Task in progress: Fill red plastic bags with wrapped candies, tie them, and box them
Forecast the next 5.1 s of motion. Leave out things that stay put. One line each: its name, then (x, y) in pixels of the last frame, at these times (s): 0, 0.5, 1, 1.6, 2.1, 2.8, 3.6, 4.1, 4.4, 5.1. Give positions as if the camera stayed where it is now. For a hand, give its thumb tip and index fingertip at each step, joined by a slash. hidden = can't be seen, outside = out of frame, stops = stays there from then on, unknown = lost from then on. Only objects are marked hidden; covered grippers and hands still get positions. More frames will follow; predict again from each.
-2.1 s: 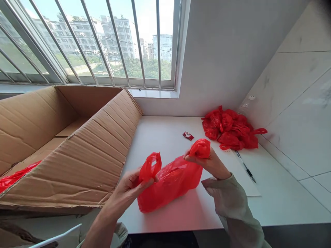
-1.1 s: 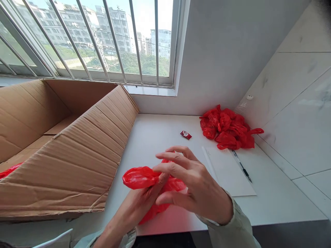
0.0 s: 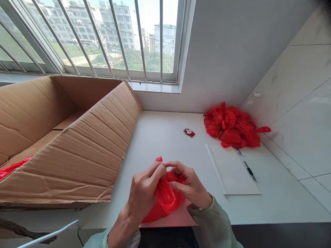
red plastic bag: (164, 198) (172, 197) (168, 184) (168, 183) (167, 179) (168, 181) (167, 181) (165, 187) (160, 184) (162, 191)
left hand: (161, 175)/(161, 185) (172, 187)/(174, 190) (127, 191)/(134, 207) (140, 199)/(144, 194) (164, 189)/(154, 162) (159, 182)/(154, 166) (160, 191)/(160, 200) (160, 176)/(158, 190) (166, 180)/(162, 182) (164, 178)/(157, 185)
right hand: (167, 185)/(162, 166) (169, 166)/(165, 172) (193, 155)/(189, 161) (200, 155)/(194, 152) (169, 189)/(177, 163) (173, 159)/(171, 157) (176, 160)/(177, 168) (177, 164)/(177, 172) (166, 182)/(161, 183) (168, 179)/(166, 183)

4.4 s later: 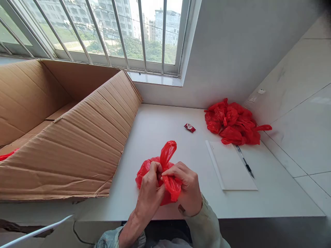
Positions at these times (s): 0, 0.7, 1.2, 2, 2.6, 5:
red plastic bag: (161, 179) (163, 186) (165, 183) (164, 192) (166, 192) hidden
left hand: (167, 175)/(163, 176) (165, 173)/(158, 180) (161, 183)/(161, 188) (160, 181)/(165, 182) (160, 184)/(161, 184) unknown
right hand: (168, 178)/(162, 179) (170, 174)/(167, 178) (178, 173)/(170, 172) (169, 181)/(166, 182) (180, 183)/(164, 173) (213, 121)/(213, 120)

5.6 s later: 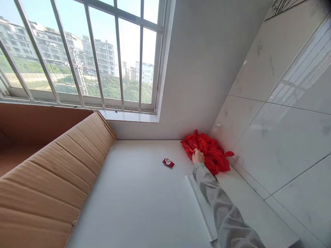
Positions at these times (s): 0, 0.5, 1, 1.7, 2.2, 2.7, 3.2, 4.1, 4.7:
red plastic bag: (192, 149) (161, 213) (151, 240) (151, 223) (148, 226) (145, 238) outside (168, 233) (171, 241)
dark red candy with white circles: hidden hidden hidden hidden hidden hidden (148, 247) (160, 243) (166, 241)
right hand: (189, 152)/(191, 150) (177, 195)/(170, 189) (158, 237)/(155, 229) (160, 224)/(159, 216) (172, 205)/(172, 208) (192, 222)/(193, 221) outside outside/(172, 216) (199, 247)/(185, 211)

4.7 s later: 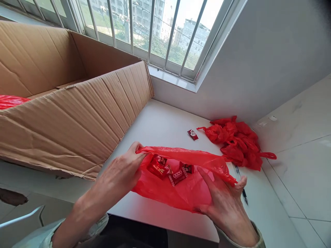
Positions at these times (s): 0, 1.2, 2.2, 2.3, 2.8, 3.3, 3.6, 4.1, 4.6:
red plastic bag: (181, 179) (169, 168) (170, 177) (171, 182) (179, 182) (178, 181) (181, 183) (178, 182) (172, 173)
dark red candy with white circles: (177, 177) hidden hidden hidden hidden hidden (177, 179) (171, 174) hidden
red candy with gold ends: hidden hidden hidden (163, 178) (165, 179) (165, 180) (166, 175) (166, 173) (166, 171)
bright red candy with gold print: (158, 168) hidden (151, 179) (152, 179) (156, 181) (154, 182) (154, 181) (154, 180) (152, 179)
left hand: (135, 165)/(148, 165) (143, 166)/(160, 153) (143, 178)/(159, 163) (144, 181)/(159, 163) (150, 184)/(163, 162) (151, 182)/(164, 162) (151, 180)/(166, 168) (147, 170)/(157, 163) (147, 175)/(158, 153)

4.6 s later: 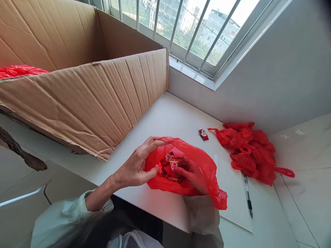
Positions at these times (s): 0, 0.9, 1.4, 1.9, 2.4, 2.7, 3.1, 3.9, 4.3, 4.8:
red plastic bag: (182, 167) (171, 162) (177, 172) (172, 169) (173, 168) (173, 164) (174, 167) (178, 166) (176, 161) (174, 160)
red candy with gold ends: (174, 165) (169, 165) (165, 165) stops
bright red candy with gold print: (161, 169) (158, 160) (157, 156) stops
left hand: (157, 164)/(171, 145) (147, 154)/(156, 138) (148, 158)/(163, 151) (153, 168)/(148, 175) (154, 163)/(156, 166) (157, 160)/(159, 160) (158, 170)/(163, 167) (161, 155)/(167, 150) (157, 166)/(164, 141) (163, 178)/(164, 181)
right hand: (175, 163)/(172, 158) (183, 163)/(188, 143) (176, 198)/(184, 161) (176, 189)/(185, 164) (185, 182)/(186, 173) (182, 180)/(184, 175) (183, 178)/(186, 183) (189, 166)/(191, 155) (185, 172)/(191, 150) (190, 169)/(191, 162)

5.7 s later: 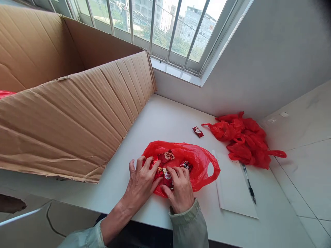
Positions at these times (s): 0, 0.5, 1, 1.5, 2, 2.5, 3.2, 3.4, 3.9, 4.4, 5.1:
dark red candy with white circles: (176, 180) (176, 180) (176, 180) (176, 180) (176, 180) hidden hidden hidden (177, 178) (177, 176) (166, 170)
red candy with gold ends: (167, 174) (170, 171) (166, 173) (168, 174) hidden hidden (164, 168) (157, 168) stops
bright red candy with gold print: (157, 167) (158, 169) (158, 170) (157, 170) (154, 171) (151, 172) (153, 164) (153, 164) (153, 165) (153, 165) hidden
left hand: (159, 174)/(161, 161) (156, 173)/(163, 171) (158, 177)/(162, 174) (151, 177)/(156, 163) (141, 174)/(150, 162) (139, 176)/(149, 157) (148, 170)/(154, 161) (150, 169)/(155, 160) (152, 173)/(155, 165) (153, 174)/(155, 166) (154, 175)/(159, 165)
right hand: (166, 184)/(167, 167) (169, 177)/(171, 163) (177, 178)/(170, 182) (167, 177)/(166, 170) (154, 172)/(149, 164) (159, 158)/(155, 154) (169, 175)/(165, 166) (163, 176)/(161, 165) (181, 181)/(177, 170) (176, 182)/(176, 171) (166, 179)/(164, 168)

